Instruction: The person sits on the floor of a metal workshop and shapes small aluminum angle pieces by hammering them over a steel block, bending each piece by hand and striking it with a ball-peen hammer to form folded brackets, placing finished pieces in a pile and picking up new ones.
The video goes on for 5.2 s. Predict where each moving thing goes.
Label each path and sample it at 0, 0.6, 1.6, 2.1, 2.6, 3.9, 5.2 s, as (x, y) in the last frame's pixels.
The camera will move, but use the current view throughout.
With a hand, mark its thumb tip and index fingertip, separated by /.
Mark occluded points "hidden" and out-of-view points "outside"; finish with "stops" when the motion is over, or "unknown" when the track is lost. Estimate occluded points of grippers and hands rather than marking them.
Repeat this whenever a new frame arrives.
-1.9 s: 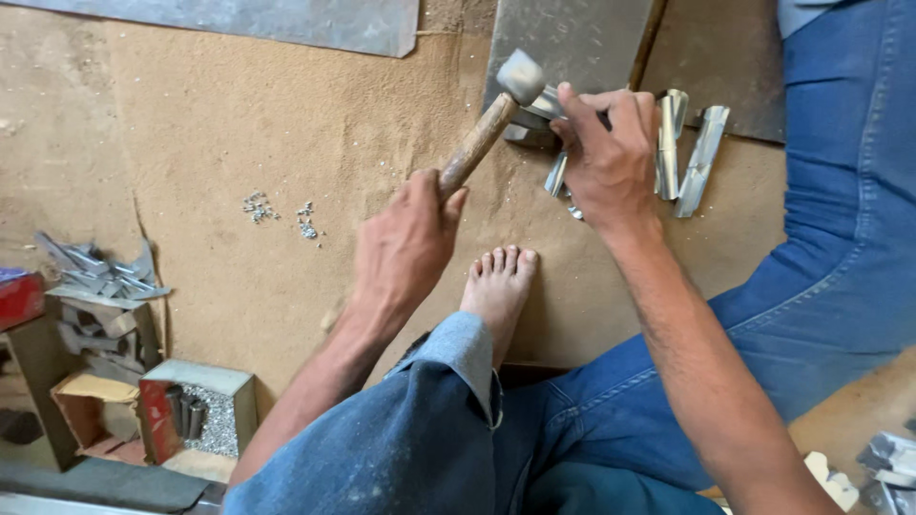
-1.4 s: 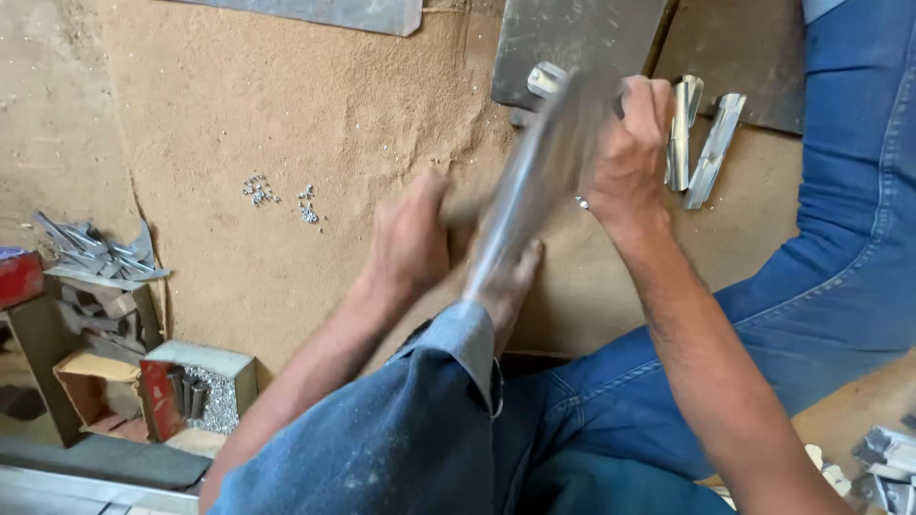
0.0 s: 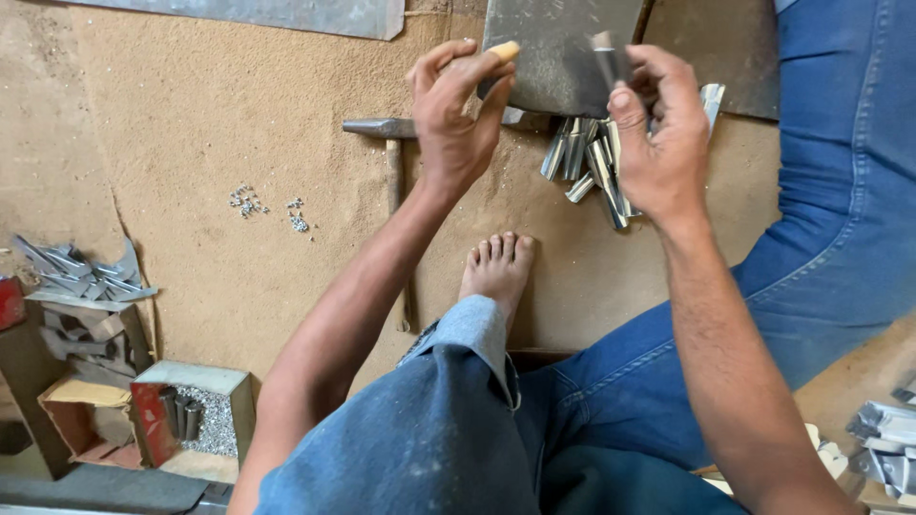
wooden-handled hammer: (395, 193) (386, 197) (452, 141) (447, 131) (397, 218) (395, 207) (473, 167)
folded metal bracket: (621, 89) (575, 87) (593, 96) (571, 87) hidden hidden hidden
folded metal bracket: (708, 114) (708, 114) (708, 114) (708, 114) hidden (579, 89) (598, 93)
left hand: (505, 82)/(498, 60) (394, 229)/(375, 217) (440, 188)/(412, 178) (432, 187)/(414, 186) (294, 212)/(274, 207) (407, 231)/(375, 212) (472, 220)/(450, 193)
right hand: (614, 90)/(626, 59) (554, 97)/(566, 63) (573, 110)/(561, 74) (551, 97)/(554, 62) (692, 13)/outside (556, 107)/(572, 65) (556, 120)/(561, 78)

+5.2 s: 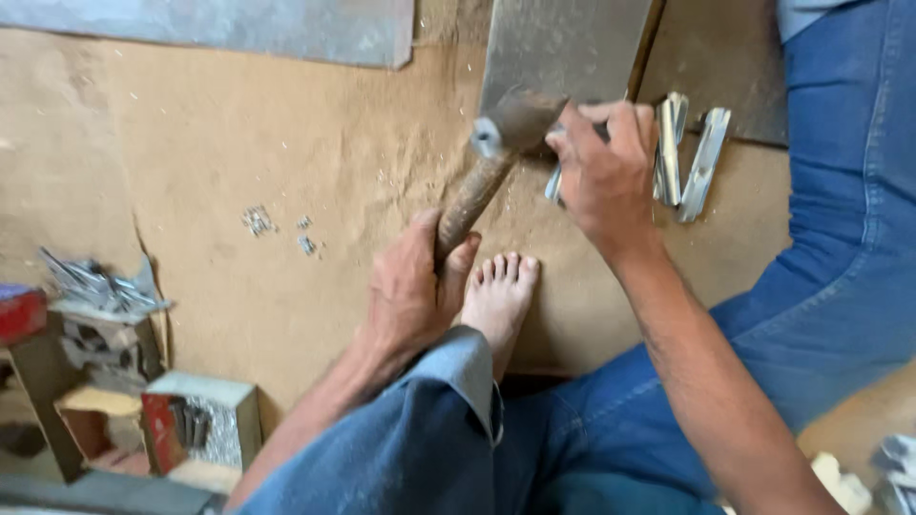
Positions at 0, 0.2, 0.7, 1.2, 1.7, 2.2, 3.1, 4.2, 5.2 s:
wooden-handled hammer: (472, 195) (485, 217) (392, 218) (392, 218) (392, 218) (388, 223) (471, 173) (398, 234) (398, 234)
folded metal bracket: (590, 129) (573, 120) (588, 112) (621, 107) (636, 120) (573, 118) (571, 120) hidden hidden
folded metal bracket: (703, 164) (703, 164) (703, 164) (703, 164) (703, 164) (703, 164) (703, 164) hidden (619, 126)
left hand: (470, 246)/(449, 219) (463, 219)/(442, 199) (330, 227)/(310, 211) (289, 227)/(279, 212) (517, 112)/(512, 99) (394, 255)/(376, 246) (457, 241)/(429, 225) (298, 231)/(278, 224) (492, 152)/(464, 116)
right hand: (556, 148)/(559, 109) (555, 143)/(559, 101) (595, 126)/(620, 76) (614, 122)/(609, 92) (665, 106)/(632, 81) (557, 130)/(570, 92) (566, 132)/(562, 100) (701, 58)/(726, 29) (619, 138)/(625, 104)

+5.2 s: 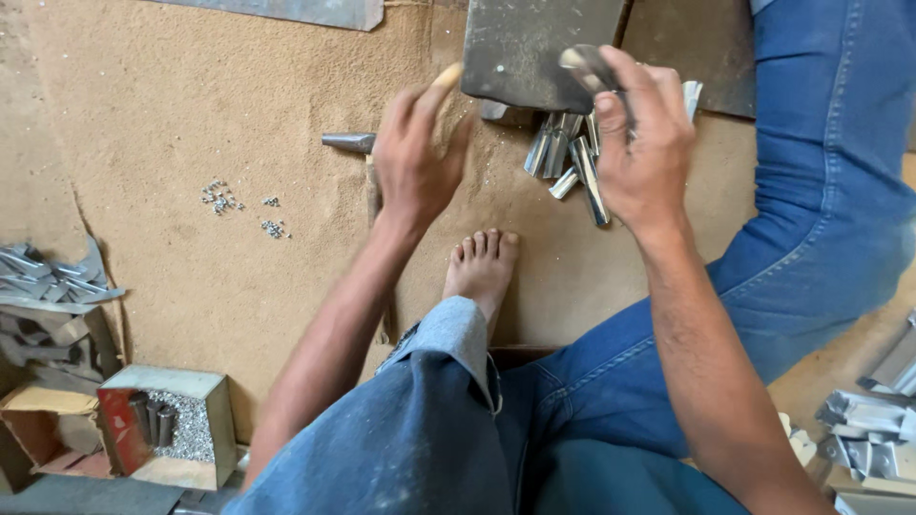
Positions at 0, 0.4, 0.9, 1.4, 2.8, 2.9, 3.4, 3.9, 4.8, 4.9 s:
wooden-handled hammer: (372, 197) (368, 206) (448, 138) (440, 141) (381, 193) stops
folded metal bracket: (603, 86) (553, 79) (555, 85) hidden (631, 88) (631, 91) (626, 97) (619, 99) (597, 97) (573, 91)
left hand: (472, 118)/(442, 79) (376, 238)/(361, 227) (437, 208)/(415, 205) (424, 204)/(385, 189) (249, 202)/(235, 187) (300, 177)/(287, 161) (463, 74)/(460, 47) (527, 75)/(534, 41) (488, 85)/(466, 40) (440, 118)/(413, 78)
right hand: (603, 97)/(608, 63) (537, 89)/(544, 54) (534, 93)/(538, 59) (534, 100)/(551, 75) (668, 61)/(623, 43) (661, 72)/(624, 48) (636, 94)/(633, 63) (628, 105)/(627, 78) (585, 102)/(600, 70) (558, 103)/(574, 63)

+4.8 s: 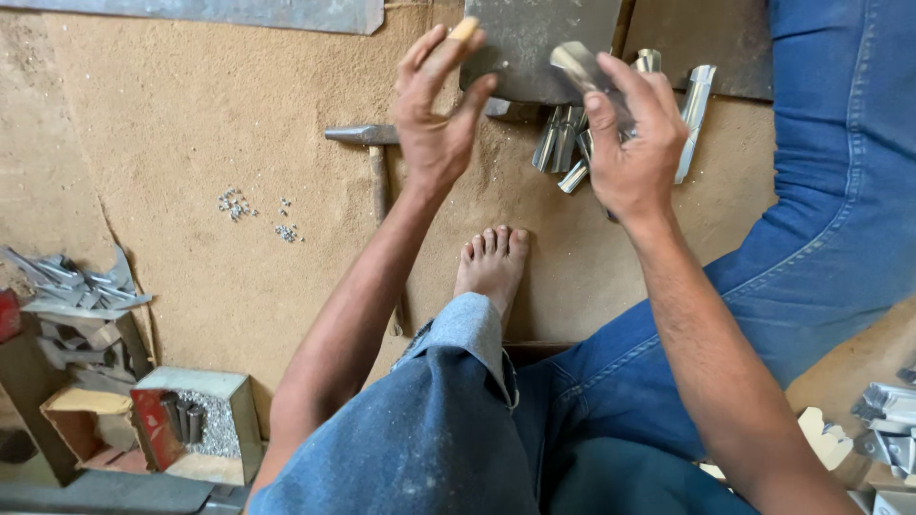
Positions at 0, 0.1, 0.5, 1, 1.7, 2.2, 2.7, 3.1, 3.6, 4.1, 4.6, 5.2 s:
wooden-handled hammer: (381, 197) (381, 197) (379, 198) (461, 127) (483, 162) (365, 214) (373, 224) stops
folded metal bracket: (601, 89) (576, 84) (569, 73) (566, 76) (531, 66) outside hidden hidden hidden hidden hidden hidden
folded metal bracket: (693, 122) (693, 122) (693, 122) (693, 122) (693, 122) (693, 122) (693, 122) (721, 97) (691, 85) (697, 138) (660, 118) (657, 103)
left hand: (490, 81)/(466, 38) (444, 118)/(415, 79) (386, 236)/(375, 226) (440, 199)/(419, 192) (469, 203)/(435, 172) (376, 226)/(353, 213) (465, 249)/(465, 215) (281, 233)/(261, 220) (300, 204)/(288, 200) (367, 134)/(363, 115) (382, 65)/(385, 43) (507, 28)/outside
right hand: (589, 95)/(604, 61) (561, 97)/(577, 55) (550, 86)/(564, 44) (543, 88)/(552, 52) (530, 107)/(550, 85) outside outside (665, 103)/(686, 87) (670, 83)/(688, 70) (681, 113)/(705, 89) (646, 115)/(669, 93) (653, 84)/(662, 66)

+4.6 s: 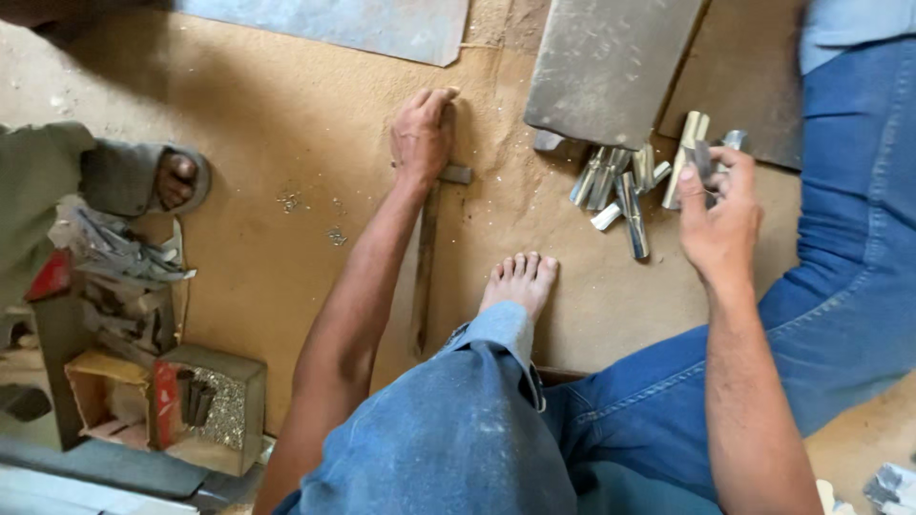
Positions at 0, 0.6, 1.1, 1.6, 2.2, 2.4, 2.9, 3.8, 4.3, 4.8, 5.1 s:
wooden-handled hammer: (428, 240) (428, 240) (428, 240) (422, 223) (429, 175) (429, 175) (429, 175) (525, 155) (529, 150) (433, 189) (423, 216)
folded metal bracket: (704, 169) (700, 149) (675, 136) (631, 106) (654, 144) (661, 140) (630, 125) (630, 124) (616, 120) (603, 116) (624, 114)
left hand: (450, 97)/(456, 80) (570, 80)/(576, 57) (540, 125)/(521, 88) (466, 252)/(459, 229) (565, 98)/(587, 70) (564, 107)/(583, 68) (523, 145)/(510, 94) (511, 211)/(488, 200) (512, 214)/(491, 191) (452, 207)/(437, 203) (355, 213)/(337, 197)
right hand: (684, 169)/(707, 153) (691, 144)/(701, 130) (671, 138)/(682, 109) (606, 114)/(625, 80) (636, 147)/(657, 122) (642, 147)/(664, 121) (611, 134)/(628, 102) (601, 133)/(609, 100) (598, 127)/(606, 128) (599, 134)/(616, 95) (641, 119)/(666, 64)

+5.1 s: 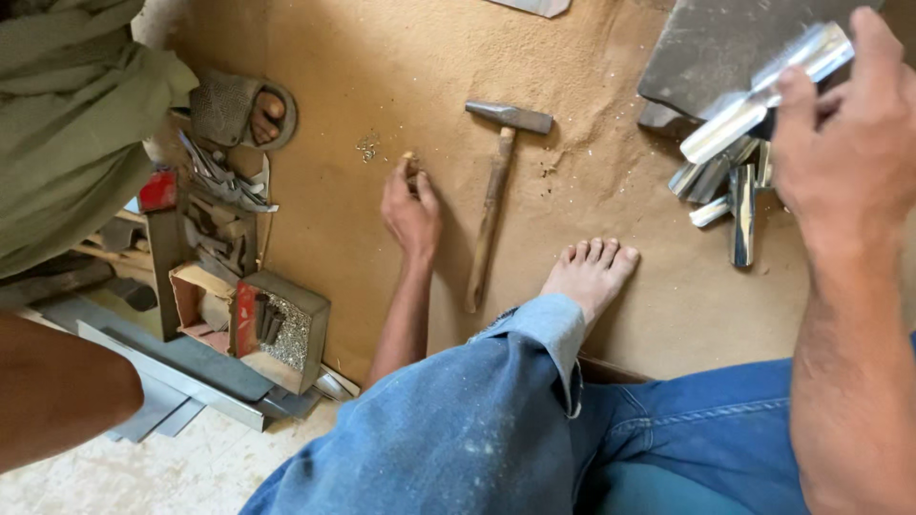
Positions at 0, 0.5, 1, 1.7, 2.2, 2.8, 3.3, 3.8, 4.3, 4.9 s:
wooden-handled hammer: (495, 186) (495, 186) (495, 186) (560, 178) (620, 165) (632, 125) (505, 198) stops
folded metal bracket: (766, 93) (778, 130) (804, 134) (742, 106) (755, 115) (752, 109) outside outside stops
folded metal bracket: outside outside outside outside outside outside outside outside (913, 173) (857, 207)
left hand: (426, 172)/(411, 153) (421, 145)/(416, 120) (672, 92)/(683, 56) (534, 223)/(523, 208) (594, 203)/(571, 181) (593, 166)/(570, 150) (463, 197)/(445, 182) (608, 265)/(621, 244) (512, 94)/(520, 77) (686, 93)/(695, 56)
right hand: (788, 102)/(844, 32) (766, 134)/(787, 105) (805, 142)/(827, 102) (729, 116)/(760, 76) (734, 119)/(758, 79) (737, 120)/(759, 88) outside (908, 133)/outside (911, 136)/outside outside

